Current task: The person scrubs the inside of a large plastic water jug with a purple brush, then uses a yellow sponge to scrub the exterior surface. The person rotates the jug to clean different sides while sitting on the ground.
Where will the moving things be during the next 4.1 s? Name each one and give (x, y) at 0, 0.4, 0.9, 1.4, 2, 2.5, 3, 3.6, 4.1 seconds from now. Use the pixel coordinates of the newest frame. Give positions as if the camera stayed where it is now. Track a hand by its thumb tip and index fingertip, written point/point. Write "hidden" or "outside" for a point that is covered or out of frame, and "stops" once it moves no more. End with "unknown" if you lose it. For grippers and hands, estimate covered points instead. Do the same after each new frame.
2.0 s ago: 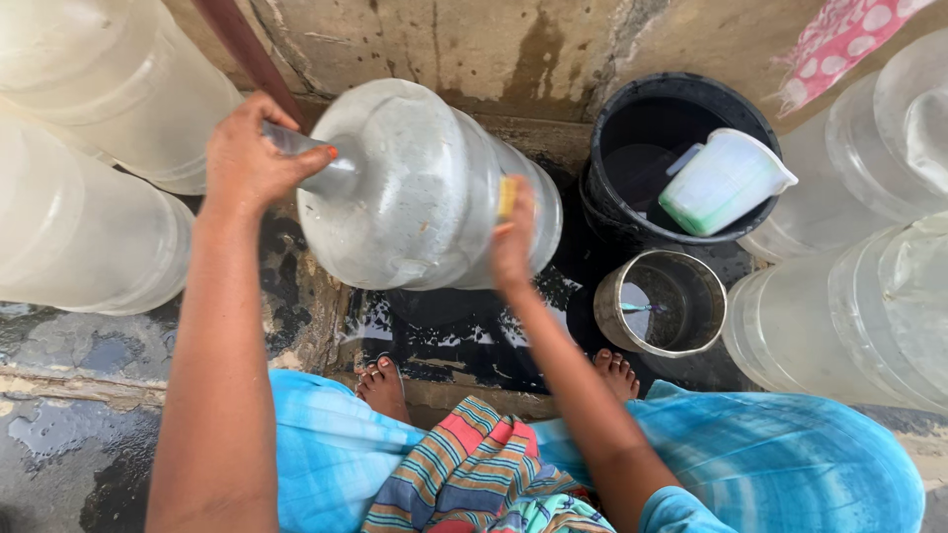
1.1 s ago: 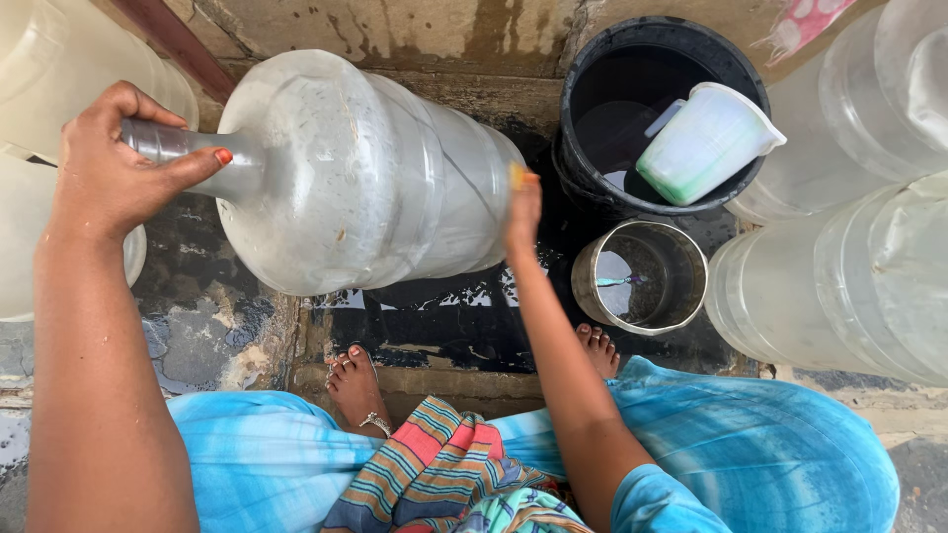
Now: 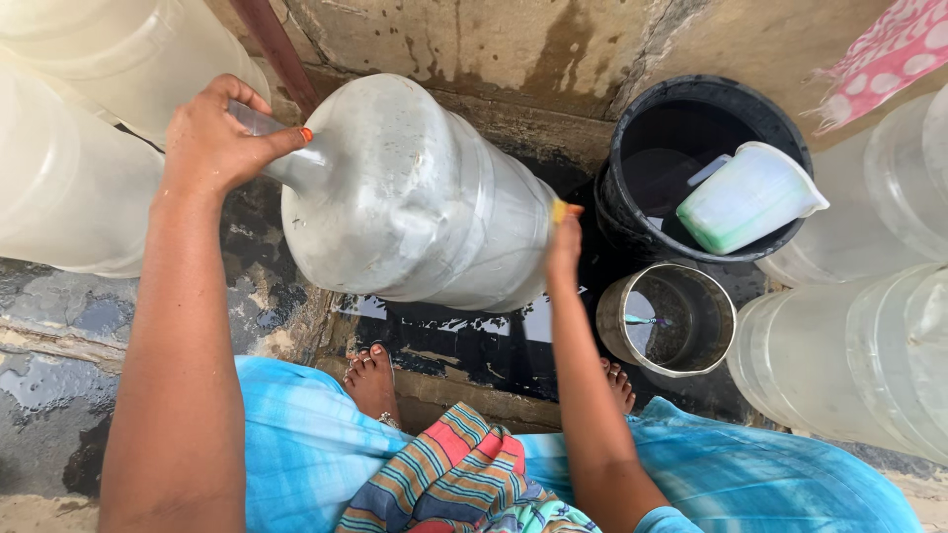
large clear plastic water jug: (418, 200) (408, 201) (386, 215) (391, 215) (412, 183) (412, 185) (417, 175) (416, 172) (428, 185)
yellow sponge: (558, 213) (385, 250) (416, 232) (423, 233) (467, 199) (563, 223) (485, 197) (563, 216) (455, 122)
left hand: (303, 145)/(257, 119) (298, 135)/(242, 117) (298, 140)/(246, 121) (305, 142)/(256, 121) (292, 117)/(236, 102) (274, 125)/(227, 120) (277, 111)/(222, 115) (266, 114)/(227, 115) (325, 128)/(290, 108)
right hand: (569, 207)/(567, 200) (359, 343)/(373, 260) (393, 312)/(405, 229) (400, 304)/(417, 220) (472, 248)/(494, 196) (578, 224)/(567, 218) (452, 242)/(503, 205) (569, 225)/(570, 219) (465, 131)/(473, 92)

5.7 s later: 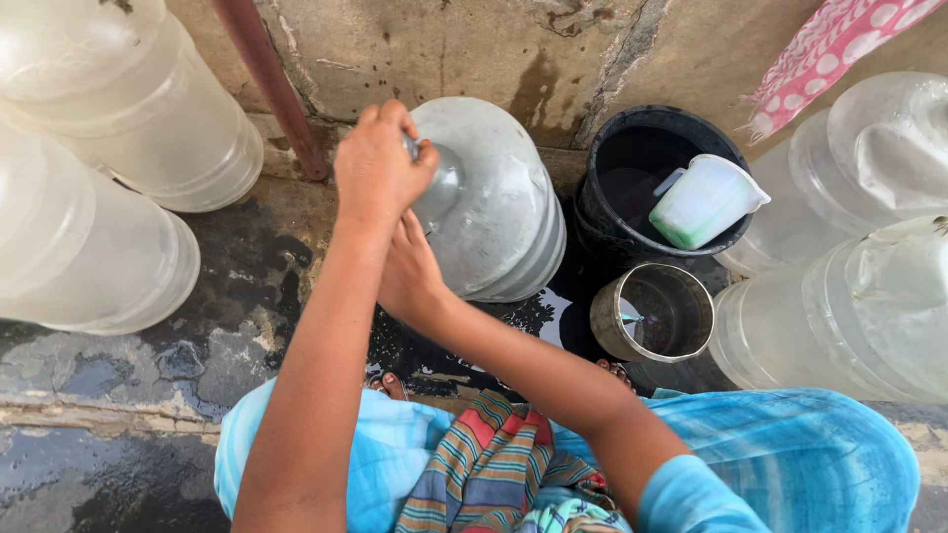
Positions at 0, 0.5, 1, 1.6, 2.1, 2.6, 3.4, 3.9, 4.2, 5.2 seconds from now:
large clear plastic water jug: (477, 200) (469, 198) (460, 186) (459, 188) (452, 195) (461, 183) (456, 180) (463, 186) (459, 201) (472, 228)
yellow sponge: hidden (535, 203) (494, 189) (556, 261) (463, 201) (552, 215) (555, 264) (484, 183) (557, 212) (460, 133)
left hand: (424, 146)/(406, 135) (391, 153)/(373, 142) (350, 143)/(334, 140) (339, 139)/(324, 137) (329, 140)/(297, 141) (372, 145)/(334, 128) (353, 131)/(311, 134) (374, 132)/(345, 113) (402, 149)/(382, 140) (453, 157)/(437, 144)
right hand: (375, 275)/(376, 226) (529, 237)/(539, 188) (498, 251)/(499, 186) (594, 231)/(552, 237) (466, 248)/(487, 202) (536, 236)/(559, 209) (594, 240)/(551, 246) (487, 236)/(501, 187) (564, 215)/(557, 202) (465, 175)/(454, 144)

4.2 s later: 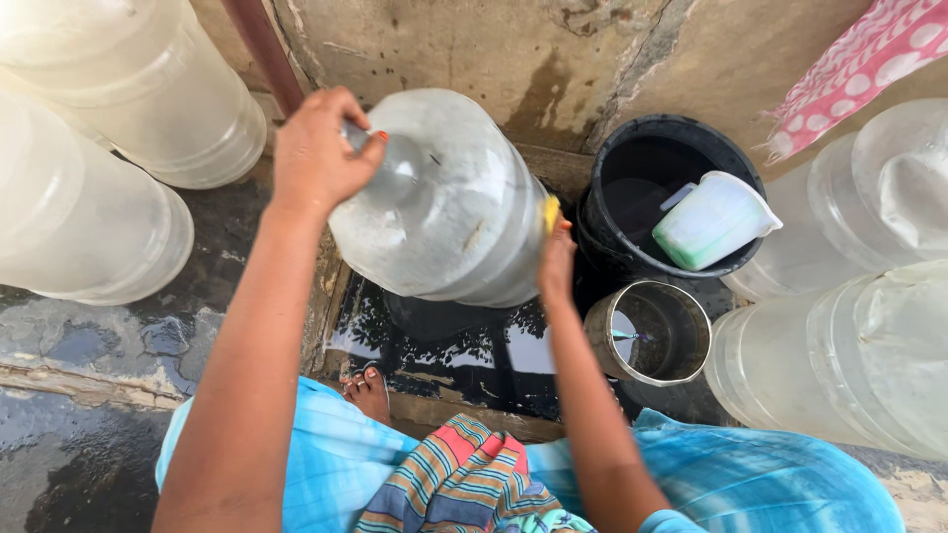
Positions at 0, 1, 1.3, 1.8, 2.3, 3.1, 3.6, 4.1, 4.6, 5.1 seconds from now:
large clear plastic water jug: (440, 200) (447, 232) (442, 209) (454, 218) (446, 215) (459, 203) (464, 197) (464, 185) (458, 205) (446, 195)
yellow sponge: (551, 215) (444, 126) (430, 235) (397, 244) (382, 261) (390, 225) (549, 222) (571, 207) (574, 237) (523, 203)
left hand: (380, 141)/(358, 130) (429, 153)/(413, 139) (429, 146)/(405, 136) (431, 144)/(407, 132) (414, 132)/(394, 125) (404, 126)/(384, 116) (388, 135)/(376, 126) (363, 135)/(353, 128) (343, 132)/(324, 134) (326, 128)/(322, 126)
right hand: (557, 219)/(553, 203) (448, 172)/(437, 138) (371, 311)/(387, 242) (368, 314)/(362, 256) (397, 339)/(365, 278) (365, 305)/(372, 224) (555, 225)/(556, 191) (580, 217)/(569, 199) (590, 219)/(572, 222) (523, 224)/(538, 196)

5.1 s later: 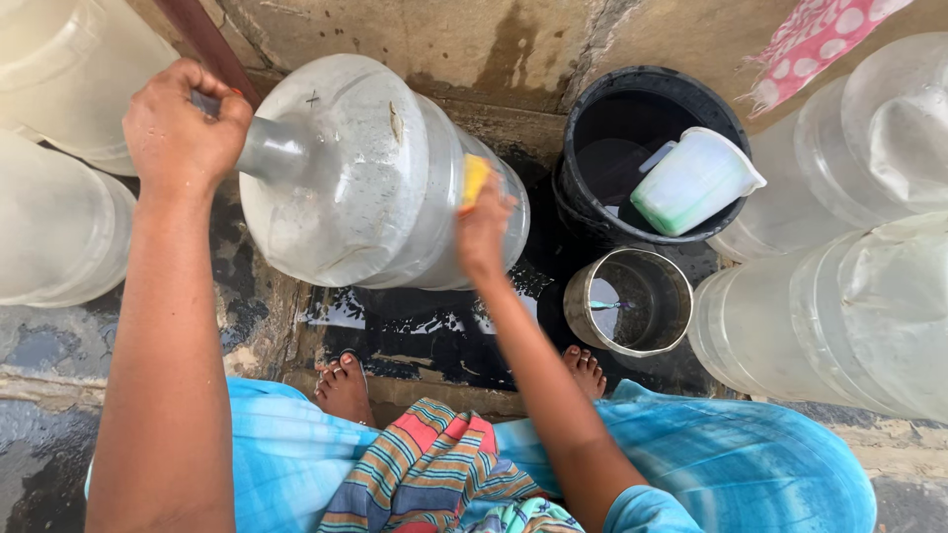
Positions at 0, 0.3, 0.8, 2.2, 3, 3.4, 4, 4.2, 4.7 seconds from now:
large clear plastic water jug: (379, 178) (381, 174) (375, 169) (360, 178) (368, 192) (384, 214) (339, 217) (339, 211) (348, 203)
yellow sponge: (474, 181) (493, 183) (517, 201) (510, 205) (521, 247) (544, 202) (468, 278) (468, 233) (485, 259)
left hand: (225, 107)/(219, 105) (221, 107)/(212, 103) (216, 107)/(200, 107) (231, 96)/(195, 87) (183, 112)/(133, 116) (281, 133)/(226, 131) (431, 178)/(419, 152) (431, 173)/(420, 147) (433, 166)/(422, 141)
right hand: (472, 204)/(492, 171) (488, 205)/(509, 170) (499, 212)/(527, 192) (487, 224)/(517, 194) (556, 225)/(527, 226) (513, 195)/(545, 196) (437, 313)/(454, 269) (441, 273)/(465, 225) (507, 226)/(470, 234)

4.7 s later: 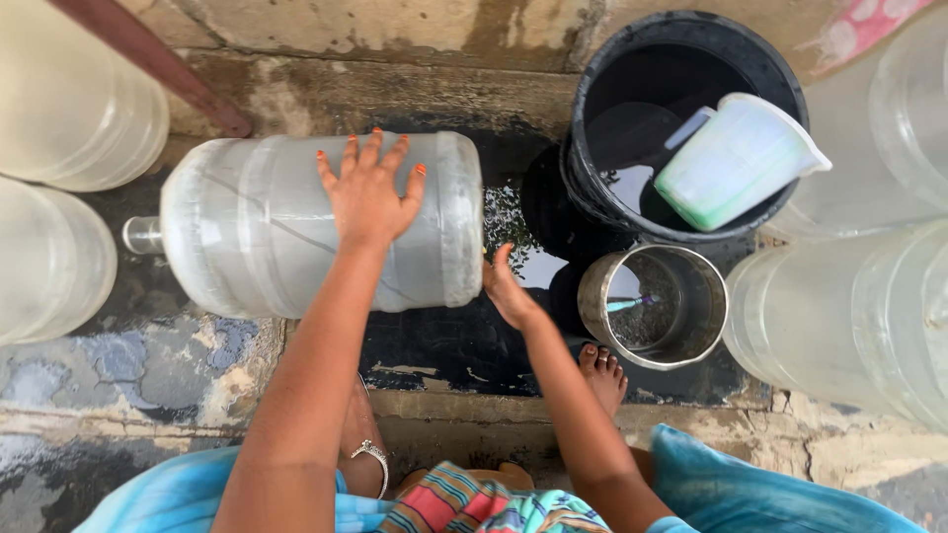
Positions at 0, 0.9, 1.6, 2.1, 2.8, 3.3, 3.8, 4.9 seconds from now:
large clear plastic water jug: (320, 225) (326, 227) (313, 239) (315, 293) (347, 307) (347, 307) (371, 300) (387, 286)
yellow sponge: (486, 266) (490, 192) (471, 153) (457, 253) (461, 256) (465, 268) (492, 208) (354, 281)
left hand: (418, 171)/(404, 139) (421, 171)/(407, 139) (425, 200)/(412, 163) (416, 249)/(413, 220) (128, 320)/(101, 310) (135, 223)/(74, 210) (272, 250)/(223, 234) (273, 241)/(263, 221)
right hand: (509, 232)/(469, 235) (529, 200)/(477, 190) (491, 136)/(480, 131) (418, 300)/(438, 249) (412, 302)/(441, 239) (420, 314)/(446, 252) (474, 231)/(497, 189) (327, 358)/(351, 298)

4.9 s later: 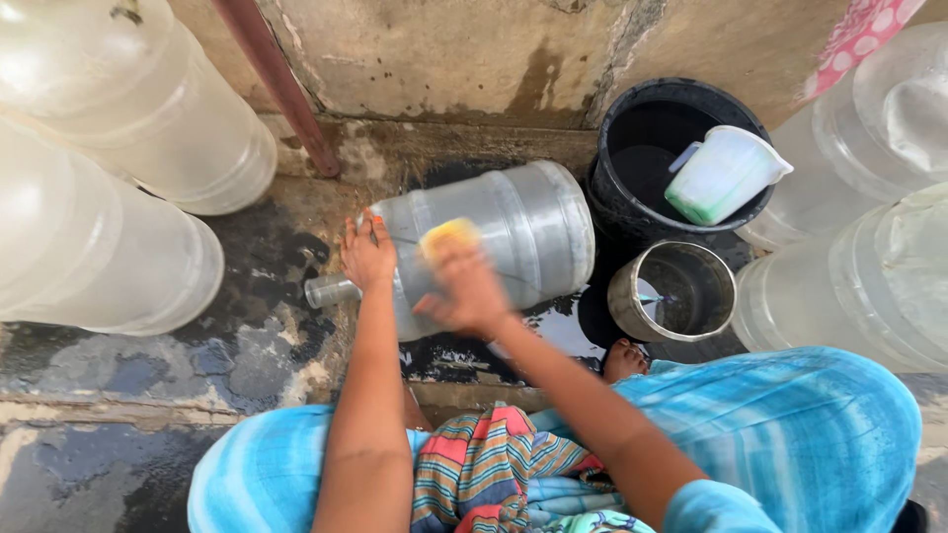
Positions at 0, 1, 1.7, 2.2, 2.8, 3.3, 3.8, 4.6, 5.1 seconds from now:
yellow sponge: (449, 240) (544, 196) (467, 216) (572, 205) (583, 187) (502, 197) (410, 253) (580, 182) (473, 225)
left hand: (379, 222)/(367, 210) (383, 235)/(352, 229) (369, 237)/(360, 230) (356, 235)/(352, 229) (387, 245)/(361, 231) (379, 236)/(359, 219) (380, 230)/(361, 214) (375, 238)/(347, 249) (374, 235)/(348, 248)
right hand: (428, 302)/(445, 255) (492, 219)/(530, 181) (436, 244)/(417, 230) (539, 234)/(576, 197) (540, 199)/(585, 176) (470, 220)/(500, 174) (395, 315)/(395, 260) (547, 193)/(595, 170) (450, 283)/(458, 233)

